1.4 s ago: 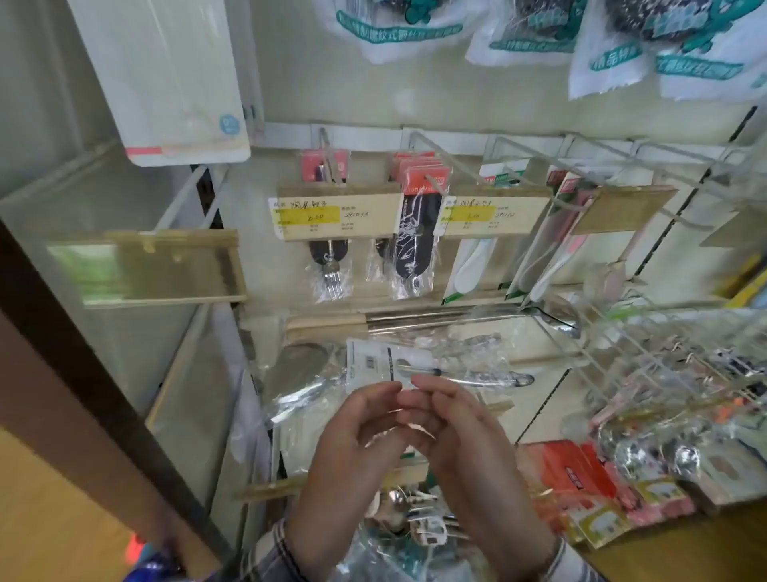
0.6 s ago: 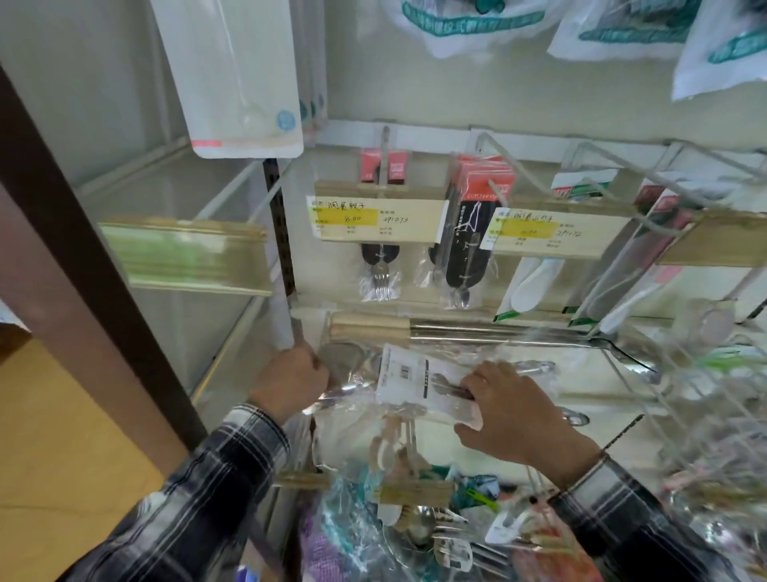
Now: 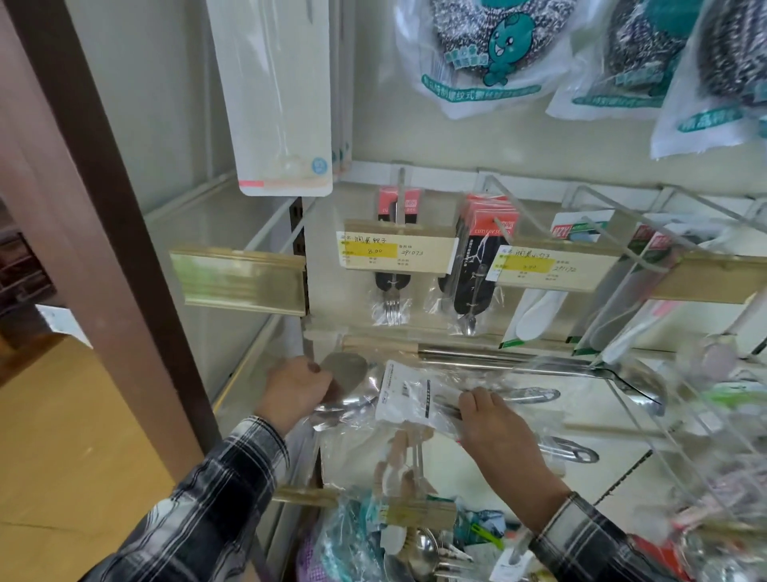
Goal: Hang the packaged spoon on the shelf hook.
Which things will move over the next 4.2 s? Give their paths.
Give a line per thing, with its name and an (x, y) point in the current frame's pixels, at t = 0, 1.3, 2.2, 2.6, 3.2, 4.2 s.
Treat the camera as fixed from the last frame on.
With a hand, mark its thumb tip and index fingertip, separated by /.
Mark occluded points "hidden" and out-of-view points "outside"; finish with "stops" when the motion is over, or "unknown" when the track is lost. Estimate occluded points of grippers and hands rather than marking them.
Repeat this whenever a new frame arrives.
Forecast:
steel spoon in clear plastic bag: (431, 403) (696, 159) (538, 152) (502, 158) (495, 163) (506, 174)
right hand: (486, 465)/(474, 418) outside (635, 142)/(598, 141) (561, 151)/(548, 168) (546, 183)/(532, 140) (539, 352)/(519, 337)

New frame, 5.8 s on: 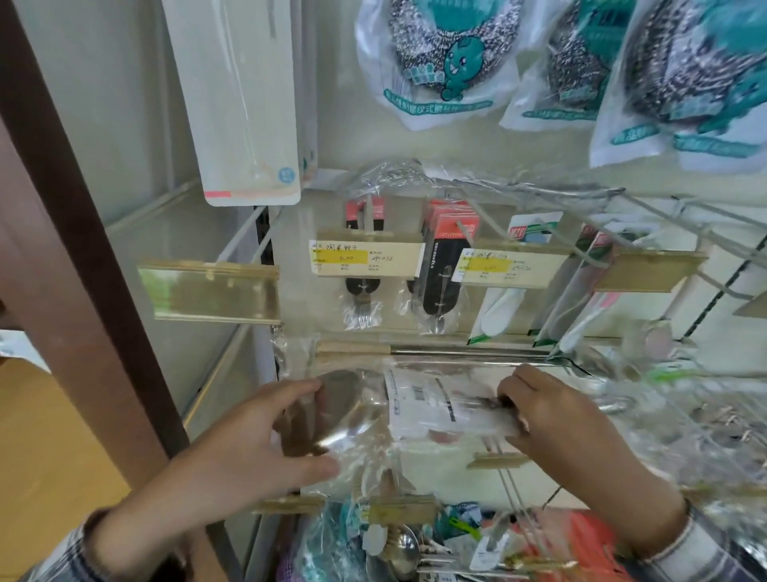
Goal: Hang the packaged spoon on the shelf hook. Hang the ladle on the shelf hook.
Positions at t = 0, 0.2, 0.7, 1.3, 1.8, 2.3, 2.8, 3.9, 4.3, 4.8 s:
steel spoon in clear plastic bag: (443, 406) (473, 414) (515, 329) (591, 177) (514, 175) (501, 189) (498, 195) (519, 203) stops
left hand: (346, 468)/(337, 372) (338, 522)/(337, 389) unknown
right hand: (519, 449)/(511, 415) (566, 452)/(563, 424) unknown

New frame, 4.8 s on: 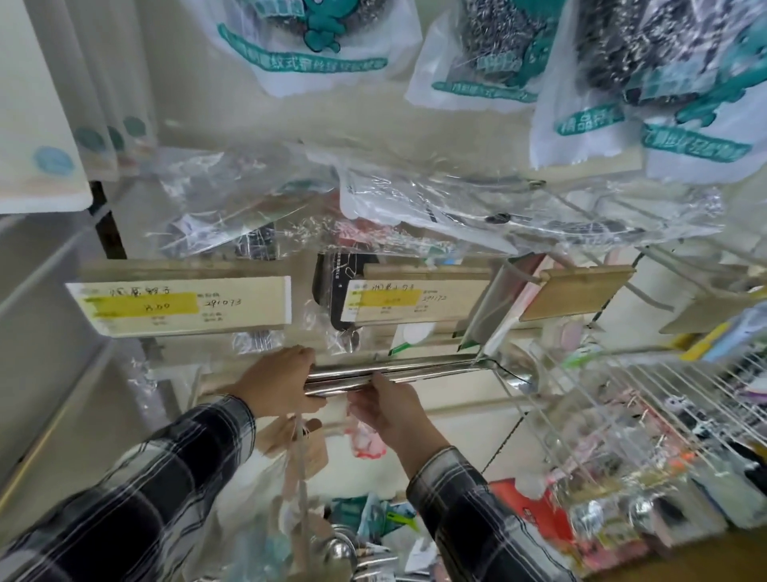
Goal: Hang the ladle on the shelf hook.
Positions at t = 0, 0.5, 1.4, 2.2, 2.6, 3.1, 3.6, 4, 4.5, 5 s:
steel ladle with wooden handle: (372, 382) (375, 381) (363, 410) (393, 438) (409, 455) (397, 443) (404, 432) (408, 420) stops
steel ladle with wooden handle: (372, 370) (377, 370) (363, 398) (391, 426) (404, 443) (394, 428) (400, 414) (404, 424) stops
packaged white spoon with pink handle: (513, 314) (513, 314) (513, 314) (513, 314) (513, 314) (513, 314) (513, 314) (513, 314) (513, 314) (605, 351)
left hand: (327, 397)/(315, 370) (329, 393)/(323, 371) (316, 431)/(313, 400) (352, 464)/(346, 428) (358, 479)/(350, 445) (370, 448)/(343, 434) (373, 406)/(342, 418) (379, 419)/(346, 435) (371, 428)/(348, 423) (371, 433)/(348, 427)
right hand: (370, 375)/(357, 384) (368, 366)/(358, 379) (383, 373)/(378, 391) (425, 402)/(416, 417) (435, 422)/(427, 432) (428, 414)/(416, 422) (424, 428)/(421, 426) (423, 422)/(419, 412) (468, 434)/(465, 438) (604, 324)/(616, 312)

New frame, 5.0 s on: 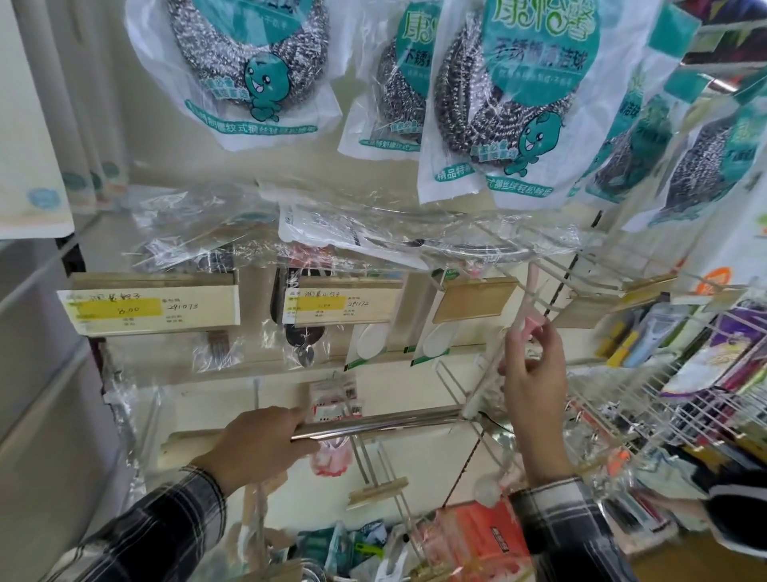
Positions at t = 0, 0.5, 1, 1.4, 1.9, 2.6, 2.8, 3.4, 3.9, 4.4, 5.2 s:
steel ladle with wooden handle: (357, 425) (355, 426) (356, 424) (364, 391) (369, 438) (371, 478) (372, 490) (434, 505) (370, 544) (295, 553) (283, 540)
packaged white spoon with pink handle: (509, 348) (474, 339) (461, 328) (463, 340) stops
left hand: (323, 440)/(303, 435) (325, 438)/(302, 436) (330, 434)/(304, 433) (317, 414)/(282, 429) (286, 463)/(283, 442) (264, 523)/(249, 522) (321, 464)/(305, 473) (543, 489)/(528, 495) (443, 507)/(428, 466) (297, 560)/(296, 544) (244, 556)/(245, 540)
right hand: (509, 327)/(521, 318) (496, 295)/(504, 292) (481, 293)/(488, 287) (463, 351)/(471, 349) (378, 429)/(361, 444) (315, 474)/(315, 483) (305, 497)/(307, 504) (299, 521)/(308, 517) outside outside (379, 521)/(345, 497)

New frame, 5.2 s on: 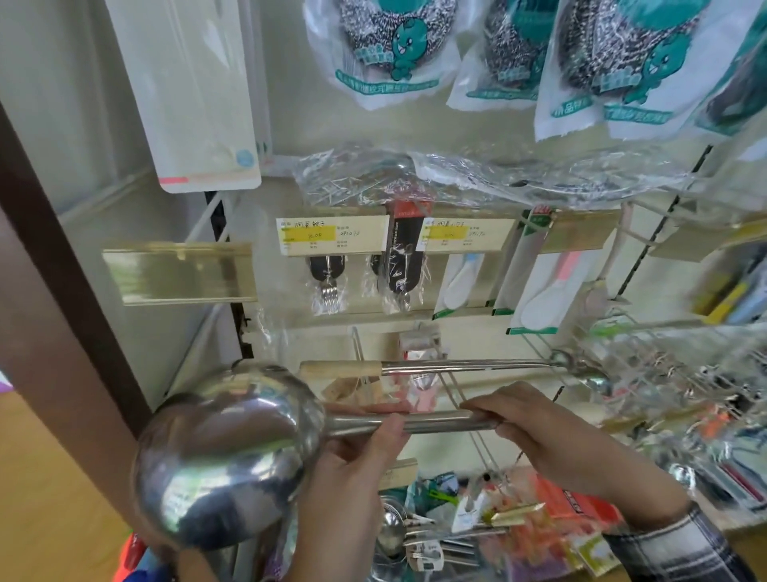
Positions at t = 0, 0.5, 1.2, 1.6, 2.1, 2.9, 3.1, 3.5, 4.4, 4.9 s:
steel ladle with wooden handle: (419, 422) (434, 375) (431, 319) (421, 314) (415, 315) (414, 320) stops
steel ladle with wooden handle: (453, 366) (453, 366) (453, 366) (453, 366) (453, 366) (447, 362) (446, 362) (450, 361) (461, 371) (475, 384)
left hand: (403, 419)/(399, 412) (387, 367)/(382, 374) (380, 326)/(386, 312) (363, 322)/(367, 312) (362, 320)/(365, 314) (404, 373)/(400, 358) (413, 367)/(411, 364) (415, 364)/(413, 358) (425, 370)/(420, 368) (436, 355)/(431, 356)
right hand: (492, 419)/(459, 404) (510, 384)/(469, 362) (477, 321)/(439, 311) (455, 314)/(416, 301) (443, 323)/(415, 312) (441, 340)/(424, 316) (438, 328)/(424, 308) (442, 339)/(433, 327) (452, 357)/(428, 379) (434, 382)/(423, 395)

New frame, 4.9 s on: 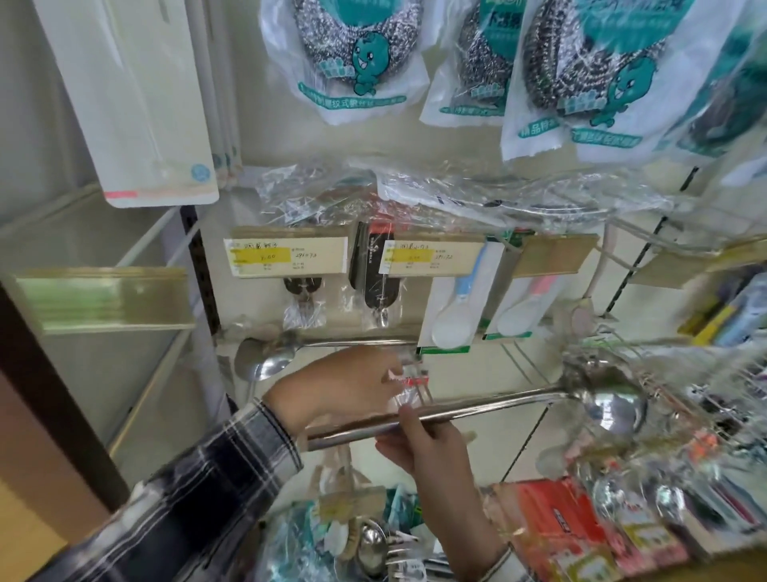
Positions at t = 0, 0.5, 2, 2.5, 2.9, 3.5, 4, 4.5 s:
steel ladle with wooden handle: (443, 410) (448, 387) (435, 382) (419, 424) (403, 420) (418, 389) (410, 399) (408, 400)
left hand: (406, 378)/(403, 377) (543, 352)/(539, 357) (470, 290)/(472, 268) (381, 391)/(394, 366) unknown
right hand: (404, 406)/(392, 419) (366, 406)/(362, 415) (404, 480)/(411, 471) (446, 465)/(440, 455) (476, 421)/(449, 410) (450, 380)/(443, 385) (431, 393)/(420, 388) (429, 395)/(417, 386)

